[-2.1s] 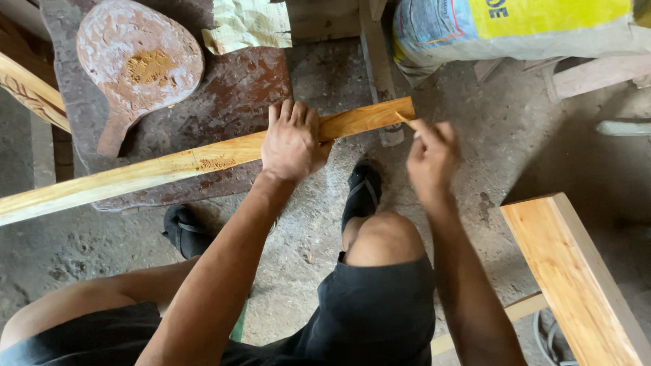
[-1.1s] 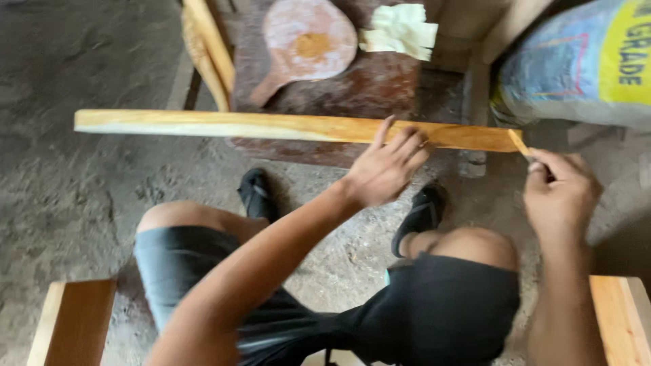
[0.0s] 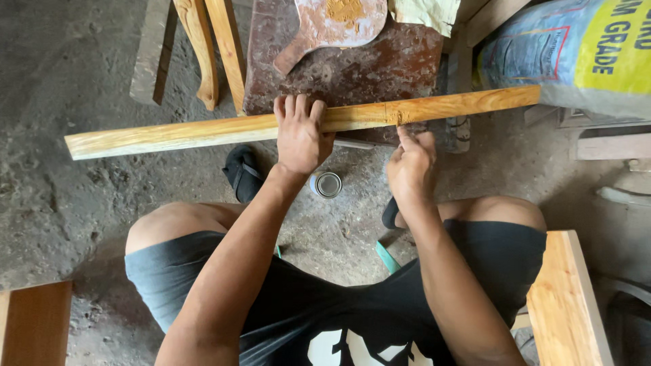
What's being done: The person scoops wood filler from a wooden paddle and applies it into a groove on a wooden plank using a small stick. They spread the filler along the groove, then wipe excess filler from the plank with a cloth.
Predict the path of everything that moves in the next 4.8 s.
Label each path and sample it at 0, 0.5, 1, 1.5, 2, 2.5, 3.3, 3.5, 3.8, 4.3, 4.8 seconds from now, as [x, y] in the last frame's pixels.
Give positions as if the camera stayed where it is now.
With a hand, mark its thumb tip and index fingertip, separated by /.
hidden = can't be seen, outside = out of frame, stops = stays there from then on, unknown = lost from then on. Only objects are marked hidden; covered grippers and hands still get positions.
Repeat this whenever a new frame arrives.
small wooden applicator stick: [400, 122] [383, 136] [411, 132] [409, 128] [395, 133] [429, 128] [390, 135] [420, 124] [397, 127] [423, 128] [426, 117]
left hand: [331, 131]/[323, 108] [329, 133]/[323, 107] [329, 131]/[323, 110] [328, 129]/[322, 110] [329, 130]/[322, 111] [331, 133]/[323, 111] [332, 130]/[324, 110] [331, 133]/[324, 111] [331, 129]/[324, 111] [333, 128]/[325, 108] [337, 119]/[328, 103]
right hand: [402, 144]/[400, 126] [394, 154]/[389, 136] [410, 154]/[412, 140] [412, 149]/[409, 133] [405, 150]/[403, 139] [435, 142]/[432, 132] [402, 153]/[397, 139] [423, 145]/[421, 132] [404, 153]/[401, 139] [428, 137]/[428, 135] [429, 134]/[430, 121]

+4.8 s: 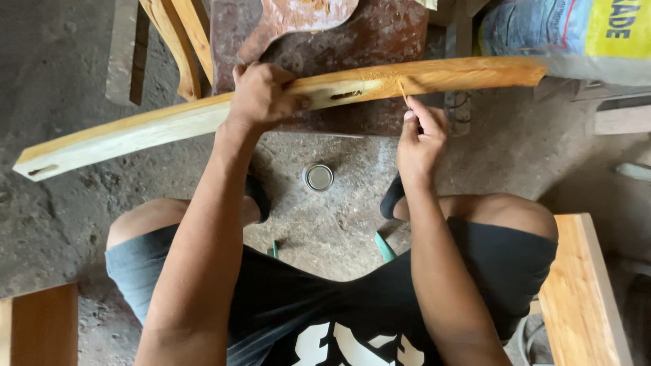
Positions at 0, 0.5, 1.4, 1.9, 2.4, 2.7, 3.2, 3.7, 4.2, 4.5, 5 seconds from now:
long curved wooden plank: [280, 99] [284, 98] [279, 97] [283, 96] [295, 113] [308, 102] [328, 96] [310, 104] outside outside outside
small wooden applicator stick: [405, 96] [405, 99] [401, 79] [371, 102] [431, 123] [435, 104] [398, 122] [410, 110] [533, 85] [521, 96] [533, 91]
left hand: [309, 104]/[299, 87] [306, 103]/[293, 87] [308, 100]/[291, 84] [309, 100]/[293, 85] [295, 121]/[297, 96] [293, 118]/[270, 93] [249, 91]/[246, 100] [239, 92]/[241, 98] outside outside outside
right hand: [410, 114]/[409, 99] [408, 114]/[413, 96] [402, 102]/[402, 84] [378, 123]/[369, 106] [449, 132]/[445, 128] [448, 117]/[447, 114] [415, 125]/[416, 125] [429, 117]/[429, 115] [528, 118]/[528, 109] stops

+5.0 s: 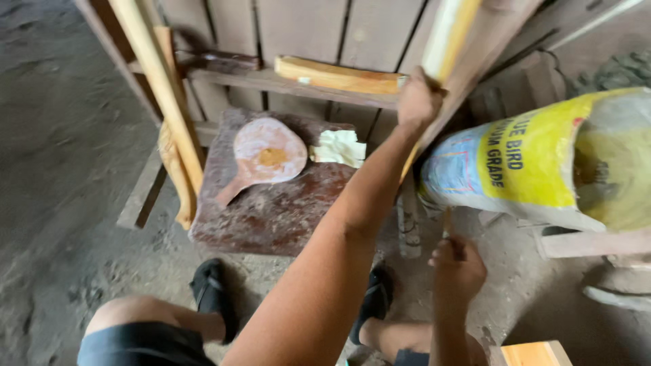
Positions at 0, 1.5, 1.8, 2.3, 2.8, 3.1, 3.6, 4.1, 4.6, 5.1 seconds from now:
long curved wooden plank: [432, 76] [370, 95] stops
small wooden applicator stick: [448, 224] [375, 211] [376, 202] [387, 176] [377, 164] [379, 161] [364, 176] [310, 189] [298, 173] [293, 179]
short curved wooden rail with tenon ends: hidden hidden hidden hidden hidden outside [225, 218] [225, 249] [231, 246] [236, 246]
left hand: [442, 94]/[426, 82] [278, 159]/[269, 140] [326, 94]/[319, 74] outside unknown
right hand: [446, 244]/[446, 239] [385, 225]/[385, 226] [383, 220]/[384, 214] [391, 195]/[392, 186] [383, 182]/[384, 173] [383, 177]/[384, 170] [371, 193]/[370, 184] [328, 201]/[322, 191] [311, 185]/[304, 175] [307, 190]/[298, 180]

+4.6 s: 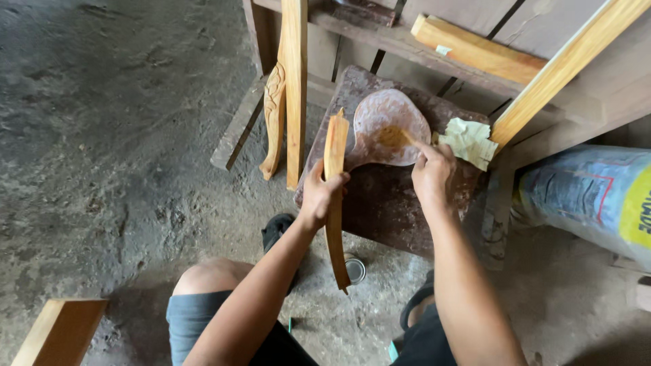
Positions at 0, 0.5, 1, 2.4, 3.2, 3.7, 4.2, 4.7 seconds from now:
small wooden applicator stick: [410, 138] [400, 143] [393, 142] [437, 177] [435, 192] [430, 194] [477, 209] [439, 207]
short curved wooden rail with tenon ends: [334, 198] [338, 200] [338, 199] [371, 234] [368, 231] [368, 227] [365, 217] [365, 227]
left hand: [346, 174]/[341, 166] [351, 176]/[342, 169] [352, 176]/[342, 169] [391, 218]/[395, 198] [393, 221]/[397, 203] [390, 221]/[393, 207] [381, 223]/[382, 214] [386, 223]/[386, 212]
right hand: [421, 155]/[417, 142] [413, 158]/[406, 145] [409, 154]/[402, 144] [452, 194]/[455, 178] [462, 205]/[453, 191] [457, 214]/[447, 195] [468, 222]/[471, 194] [467, 219]/[458, 203]

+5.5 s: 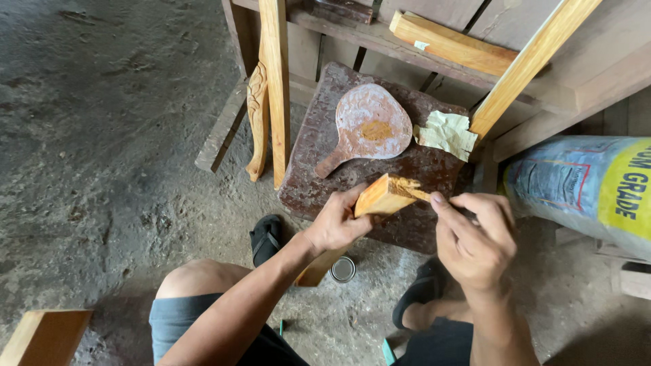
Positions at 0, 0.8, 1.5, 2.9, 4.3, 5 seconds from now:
small wooden applicator stick: [420, 194] [408, 193] [432, 213] [434, 213] [387, 149] [392, 128]
short curved wooden rail with tenon ends: [354, 221] [349, 215] [339, 214] [341, 214] [333, 217] [334, 215]
left hand: [377, 219]/[378, 206] [369, 216]/[367, 205] [357, 226]/[366, 205] [358, 224]/[362, 211] [335, 172]/[338, 169] [337, 172]/[338, 166]
right hand: [445, 206]/[435, 194] [429, 212]/[414, 197] [458, 222]/[450, 211] [452, 218]/[458, 211] [399, 156]/[390, 144] [396, 145]/[390, 135]

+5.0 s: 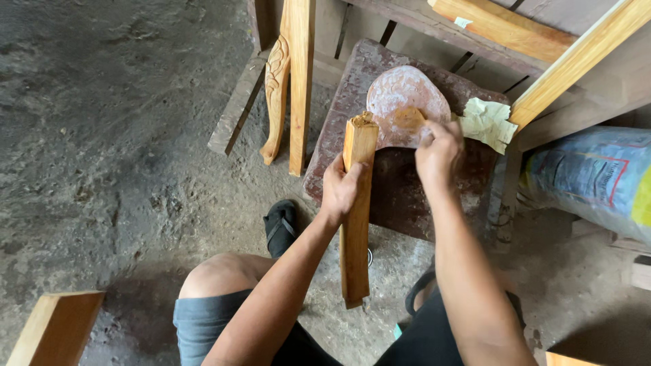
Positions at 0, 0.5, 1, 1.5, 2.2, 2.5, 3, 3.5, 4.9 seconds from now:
small wooden applicator stick: [421, 119] [402, 119] [400, 134] [413, 139] [460, 165] [464, 177] [469, 174] [477, 176] [485, 178]
short curved wooden rail with tenon ends: [355, 208] [355, 208] [363, 217] [359, 211] [374, 211] [378, 208] [378, 210] [377, 211] [375, 199]
left hand: [361, 163]/[361, 157] [364, 166]/[364, 159] [376, 175]/[380, 166] [382, 181]/[384, 167] [398, 204]/[399, 188] [399, 207]/[399, 191] [400, 207]/[399, 193] [400, 206]/[396, 193] [393, 199]/[392, 187]
right hand: [424, 136]/[418, 126] [417, 137]/[413, 127] [420, 147]/[411, 132] [437, 156]/[418, 145] [424, 172]/[434, 150] [430, 178]/[436, 165] [430, 188]/[438, 161] [436, 182]/[445, 161] [434, 176]/[449, 153]

